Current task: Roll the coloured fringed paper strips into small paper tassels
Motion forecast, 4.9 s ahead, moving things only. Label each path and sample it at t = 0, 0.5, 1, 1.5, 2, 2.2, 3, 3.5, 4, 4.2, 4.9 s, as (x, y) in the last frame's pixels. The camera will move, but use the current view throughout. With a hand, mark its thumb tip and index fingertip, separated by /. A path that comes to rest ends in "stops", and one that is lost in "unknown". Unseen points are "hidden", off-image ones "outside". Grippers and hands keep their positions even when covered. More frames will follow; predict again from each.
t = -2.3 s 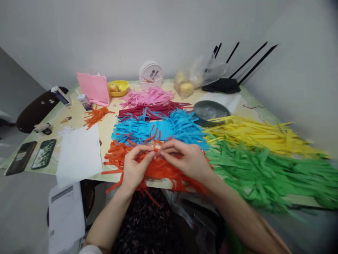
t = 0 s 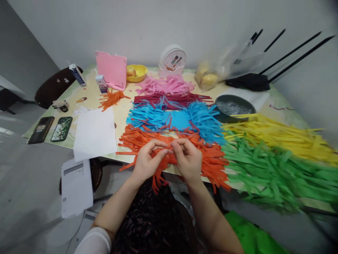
orange fringed paper tassel: (165, 158) (165, 159) (165, 162) (154, 160) (94, 126) stops
blue fringed paper strip: (178, 119) (178, 119) (178, 119) (178, 119) (178, 119) (178, 119) (179, 116) (181, 114) (168, 99) (135, 81) (150, 134)
left hand: (170, 150)/(167, 148) (166, 151)/(165, 153) (173, 155)/(170, 150) (148, 146)/(150, 146) (107, 118)/(109, 119) (115, 118)/(116, 117) (179, 121)/(176, 118) (175, 114)/(177, 112) (155, 101)/(156, 98) (118, 77)/(119, 74) (141, 138)/(147, 136)
right hand: (171, 144)/(170, 148) (168, 148)/(168, 148) (174, 149)/(174, 152) (174, 147)/(173, 148) (183, 137)/(181, 136) (193, 125)/(190, 124) (185, 119)/(183, 120) (187, 114)/(184, 113) (167, 124)/(170, 120) (169, 124)/(171, 120) (153, 144)/(147, 126)

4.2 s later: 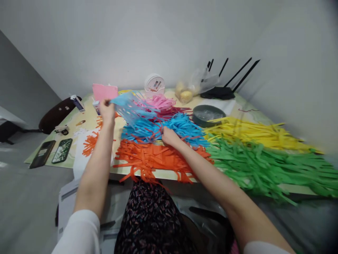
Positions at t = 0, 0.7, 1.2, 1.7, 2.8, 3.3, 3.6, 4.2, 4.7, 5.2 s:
blue fringed paper strip: (126, 104) (137, 144) (145, 146) (147, 149) (151, 147) (151, 148) (151, 148) (151, 149) (153, 144) (155, 144)
left hand: (112, 103)/(113, 101) (134, 148)/(138, 146) (138, 145)/(137, 148) (131, 154)/(137, 149) (151, 148)/(140, 149) (150, 151)/(140, 149) (150, 150)/(139, 149) (149, 151)/(138, 149) (148, 145)/(145, 144) (145, 146)/(146, 150)
right hand: (159, 136)/(161, 132) (143, 151)/(137, 137) (158, 142)/(158, 143) (182, 148)/(164, 151) (156, 145)/(169, 148) (159, 148)/(172, 148) (160, 149)/(169, 150) (161, 149)/(171, 151) (165, 145)/(167, 147) (176, 149)/(169, 151)

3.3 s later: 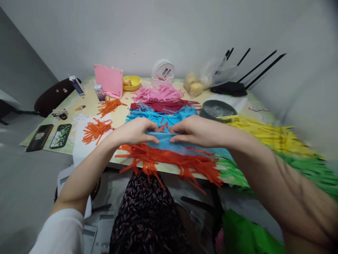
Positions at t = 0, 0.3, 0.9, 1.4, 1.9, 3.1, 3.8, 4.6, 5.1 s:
blue fringed paper strip: (165, 141) (165, 141) (166, 142) (168, 138) (169, 139) (166, 138) (165, 141) (166, 144) (169, 154)
left hand: (159, 144)/(148, 140) (159, 143)/(147, 141) (158, 144)/(145, 141) (158, 137)/(153, 135) (154, 138)/(155, 143) (155, 136)/(157, 137) (155, 141)/(153, 140) (152, 145)/(154, 149) (163, 155)/(165, 156)
right hand: (169, 141)/(184, 143) (171, 142)/(180, 145) (173, 143)/(183, 146) (177, 139)/(179, 141) (187, 144)/(181, 146) (179, 138)/(176, 138) (175, 142)/(175, 142) (182, 146)/(176, 149) (183, 162)/(173, 162)

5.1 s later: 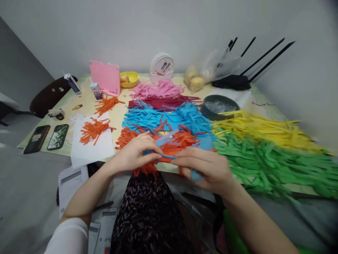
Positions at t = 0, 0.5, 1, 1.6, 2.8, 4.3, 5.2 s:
blue fringed paper strip: (167, 156) (161, 154) (169, 143) (177, 136) (152, 136) (157, 160) (161, 162)
left hand: (161, 157)/(163, 157) (154, 153)/(161, 154) (167, 142)/(170, 144) (176, 140)/(179, 139) (152, 129)/(150, 129) (160, 158)/(161, 159) (161, 156)/(160, 152)
right hand: (182, 165)/(171, 165) (160, 156)/(161, 163) (172, 146)/(167, 146) (179, 137)/(179, 139) (208, 102)/(211, 105) (160, 159)/(162, 158) (163, 152)/(163, 152)

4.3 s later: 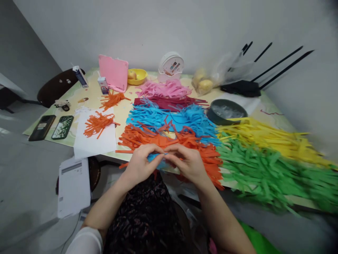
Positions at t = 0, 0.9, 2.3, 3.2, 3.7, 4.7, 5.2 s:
blue fringed paper strip: (161, 157) (164, 160) (108, 99) (111, 101) stops
blue fringed paper strip: (175, 120) (175, 120) (175, 120) (177, 118) (169, 117) (150, 130) (161, 140)
left hand: (164, 155)/(165, 157) (165, 153)/(164, 149) (124, 96)/(126, 96) (171, 127)/(171, 122) (168, 108)/(168, 106) (142, 133)/(144, 132) (141, 136)/(147, 132)
right hand: (163, 156)/(165, 156) (168, 150)/(167, 150) (193, 120)/(191, 120) (181, 123)/(181, 125) (175, 122)/(171, 119) (151, 142)/(150, 122) (178, 140)/(166, 134)

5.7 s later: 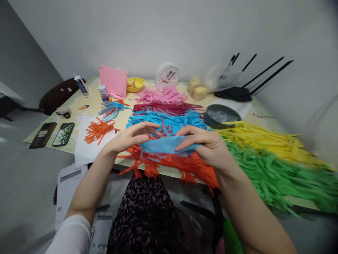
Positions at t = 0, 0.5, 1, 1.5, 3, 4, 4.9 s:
blue fringed paper strip: (166, 145) (172, 146) (174, 150) (170, 148) (170, 146) (168, 144) (170, 150)
left hand: (153, 144)/(162, 134) (167, 152)/(154, 146) (168, 155)/(155, 151) (164, 153)/(156, 151) (160, 145)/(155, 144) (159, 145)/(157, 145) (164, 154)/(169, 153)
right hand: (186, 144)/(175, 152) (195, 145)/(178, 154) (191, 157)/(174, 148) (174, 151)/(180, 154) (179, 146)/(179, 146) (175, 146)/(176, 147) (181, 163)/(168, 163)

